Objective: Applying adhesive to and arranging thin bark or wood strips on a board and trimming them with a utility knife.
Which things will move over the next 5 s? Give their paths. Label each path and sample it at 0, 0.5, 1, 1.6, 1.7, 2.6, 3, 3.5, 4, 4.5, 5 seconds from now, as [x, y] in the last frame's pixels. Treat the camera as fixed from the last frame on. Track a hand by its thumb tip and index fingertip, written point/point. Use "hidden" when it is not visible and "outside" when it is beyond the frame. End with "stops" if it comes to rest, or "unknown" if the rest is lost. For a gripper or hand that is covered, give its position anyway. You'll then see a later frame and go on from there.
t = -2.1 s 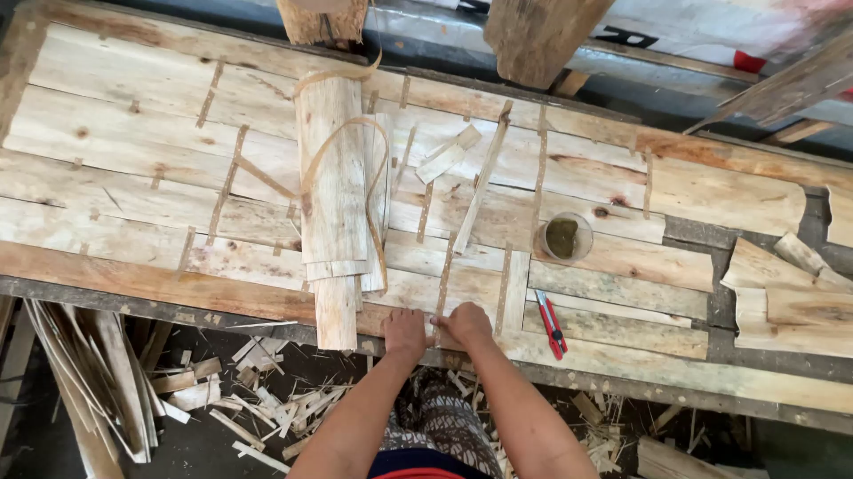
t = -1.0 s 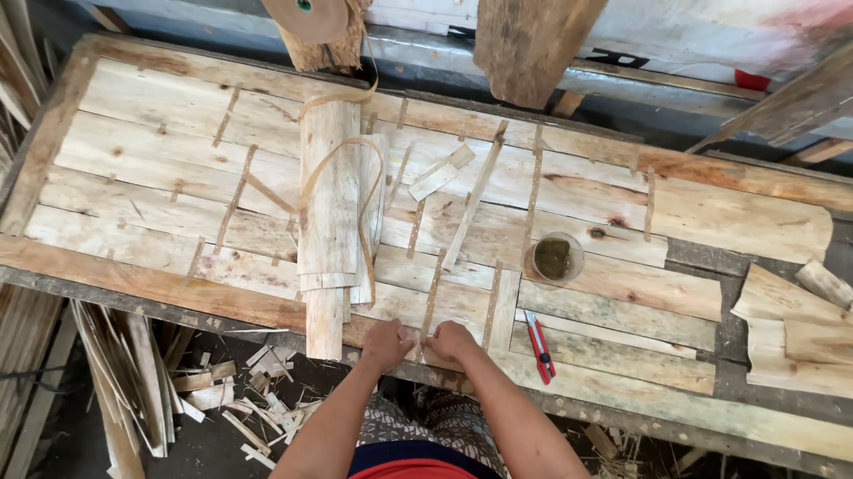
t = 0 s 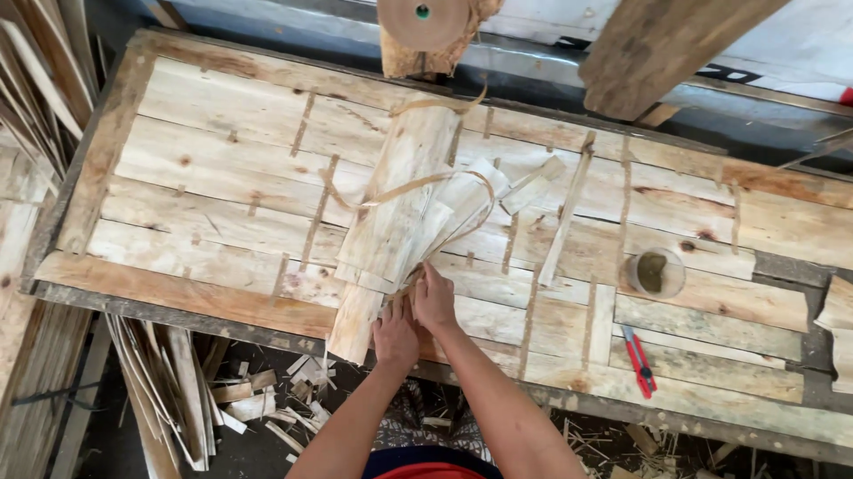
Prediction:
stack of pale veneer sheets: [397, 220] [371, 223] stops
long brown paper tape strand: [450, 174] [450, 174] [450, 174] [450, 174] [450, 174] [450, 174] [450, 174] [450, 174] [450, 174] [428, 198] [428, 195]
left hand: [413, 329]/[403, 295] [427, 335]/[426, 306] [457, 335]/[448, 300] [479, 353]/[466, 318] [480, 353]/[468, 318] [463, 359]/[469, 323] [459, 357]/[469, 316] [408, 312]/[405, 295] [390, 302]/[379, 288] [418, 307]/[419, 304] [437, 314]/[439, 316]
right hand: [420, 280]/[424, 261] [455, 301]/[451, 287] [525, 325]/[529, 321] [499, 366]/[517, 338] [500, 365]/[518, 338] [484, 322]/[477, 298] [478, 323]/[476, 300] [474, 316]/[478, 306] [438, 332]/[439, 322] [429, 314]/[433, 305] [441, 319]/[441, 320]

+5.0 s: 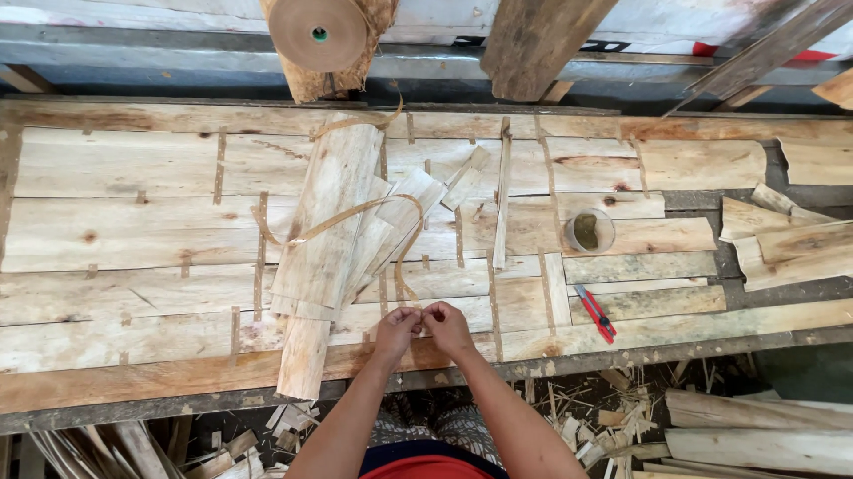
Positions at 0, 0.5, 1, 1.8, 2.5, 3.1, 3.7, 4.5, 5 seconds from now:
short brown tape piece: hidden hidden hidden [423, 307] [458, 308] [505, 275] [590, 244] [596, 229] [573, 252]
left hand: [417, 311]/[419, 312] [425, 307]/[427, 313] [427, 307]/[426, 313] [420, 290]/[410, 266] [448, 308]/[456, 320] [496, 276]/[500, 280] [587, 248]/[583, 248] [593, 238]/[582, 233] [580, 258]/[568, 247]
right hand: [423, 314]/[423, 316] [427, 312]/[422, 320] [427, 311]/[425, 317] [432, 309]/[425, 308] [466, 301]/[463, 298] [545, 276]/[529, 272] [600, 242]/[594, 239] [580, 240]/[610, 228] [582, 235]/[607, 230]

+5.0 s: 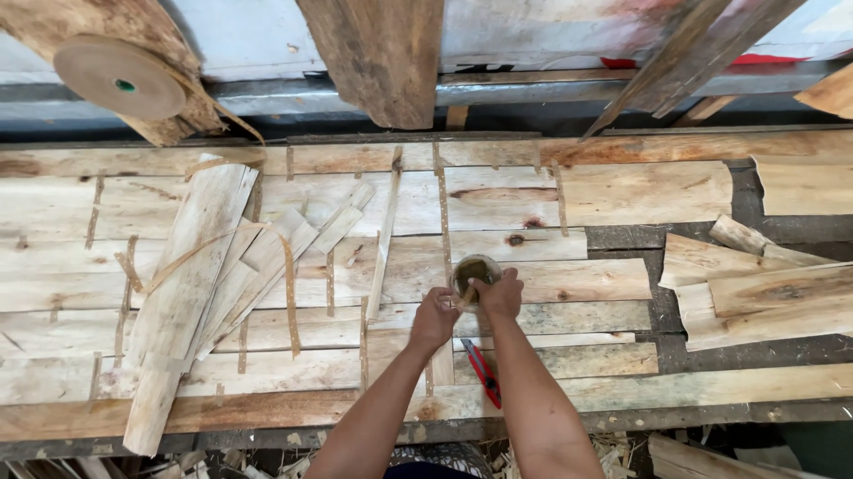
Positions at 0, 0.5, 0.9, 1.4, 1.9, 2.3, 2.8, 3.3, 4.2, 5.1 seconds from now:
short brown tape piece: [452, 302] [398, 320] [379, 326] [377, 328] [378, 328] [378, 330] [376, 328] [380, 335] [377, 350] [367, 346]
clear plastic cup with sponge: [475, 277] [443, 294] stops
left hand: [457, 309]/[449, 295] [396, 338]/[396, 342] [382, 344]/[386, 347] [379, 347]/[383, 351] [378, 348]/[382, 353] [377, 350]/[382, 354] [377, 347]/[381, 351] [379, 347]/[381, 352] [377, 361]/[375, 366] [371, 353]/[373, 360]
right hand: [469, 281]/[504, 275] [451, 280]/[452, 277] [380, 315]/[386, 310] [378, 312]/[382, 312] [378, 312]/[384, 312] [376, 310]/[388, 308] [372, 319]/[386, 309] [376, 324]/[391, 310] [381, 310]/[397, 307] [382, 341]/[385, 340]

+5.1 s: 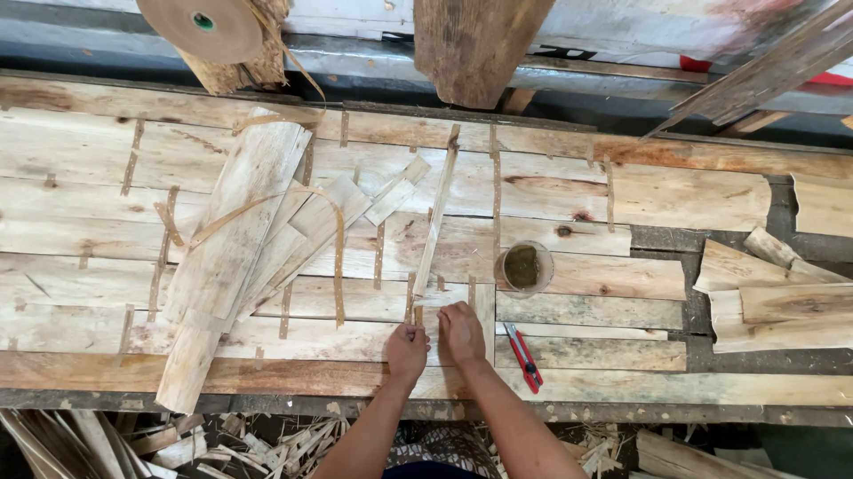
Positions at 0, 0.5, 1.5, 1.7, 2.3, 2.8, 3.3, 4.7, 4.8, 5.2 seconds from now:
short brown tape piece: [418, 318] [434, 318] [434, 318] [435, 317] [435, 317] [441, 328] [424, 337] [411, 326] [410, 325] [400, 337]
left hand: [422, 324]/[423, 331] [435, 328]/[437, 335] [436, 325]/[439, 339] [436, 325]/[439, 337] [437, 323]/[434, 334] [454, 345]/[444, 344] [426, 342]/[422, 343] [415, 325]/[412, 325] [415, 326]/[412, 326] [402, 344]/[397, 341]
right hand: [440, 313]/[443, 312] [445, 310]/[446, 309] [431, 307]/[445, 312] [431, 306]/[447, 311] [430, 312]/[447, 311] [431, 313]/[448, 311] [440, 309]/[452, 307] [439, 298]/[458, 301] [440, 298]/[459, 302] [446, 289]/[460, 298]

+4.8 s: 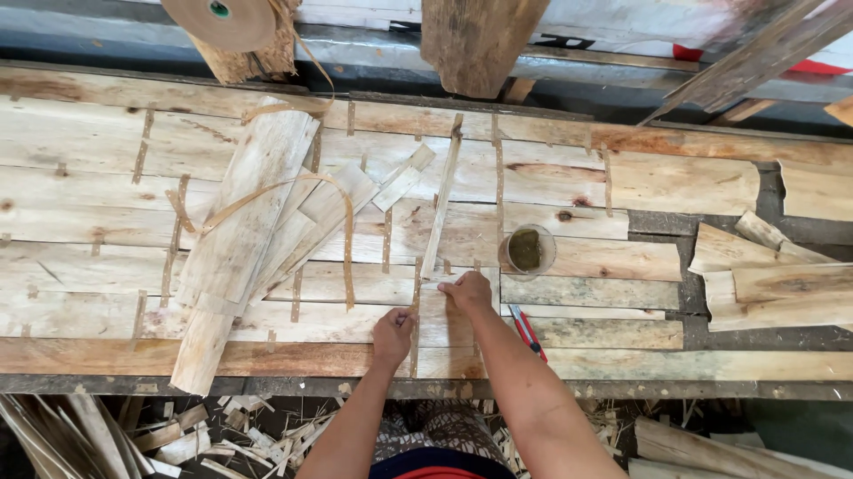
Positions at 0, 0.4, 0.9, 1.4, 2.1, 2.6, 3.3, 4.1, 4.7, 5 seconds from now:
short brown tape piece: [409, 315] [399, 327] [434, 331] [491, 292] [519, 255] [519, 253] [517, 251] hidden hidden hidden
clear plastic cup with sponge: [526, 250] [526, 250] [526, 250] [526, 250] [530, 244] [527, 240] stops
left hand: [414, 316]/[411, 317] [402, 333]/[397, 331] [428, 332]/[428, 329] [485, 295]/[484, 293] [505, 256]/[505, 255] [510, 256]/[501, 245] [510, 254]/[501, 260] [504, 251]/[502, 253] [513, 250]/[497, 250] [513, 252]/[495, 256]
right hand: [437, 290]/[456, 293] [444, 280]/[458, 289] [441, 330]/[442, 323] [499, 289]/[498, 290] [526, 260]/[548, 244] [513, 256]/[537, 245] [514, 250]/[538, 244] stops

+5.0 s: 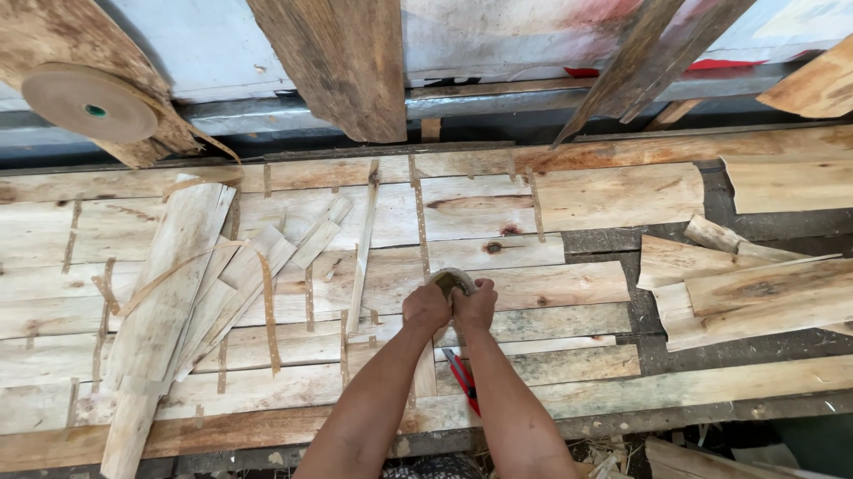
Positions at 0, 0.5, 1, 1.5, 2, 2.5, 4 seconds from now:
short brown tape piece: hidden [416, 307] [355, 353] [277, 385] [291, 403] [290, 408] [299, 410]
clear plastic cup with sponge: [452, 286] [432, 304] stops
left hand: [451, 300]/[435, 304] [412, 319]/[409, 320] [348, 365]/[347, 365] [273, 399]/[270, 400] [285, 415]/[288, 424] [283, 425]/[287, 434] [294, 421]/[297, 427]
right hand: [453, 290]/[480, 282] [443, 295]/[444, 292] [365, 345]/[367, 345] [299, 387]/[305, 387] [292, 393]/[310, 395] [288, 399]/[311, 401] [302, 407]/[321, 400]

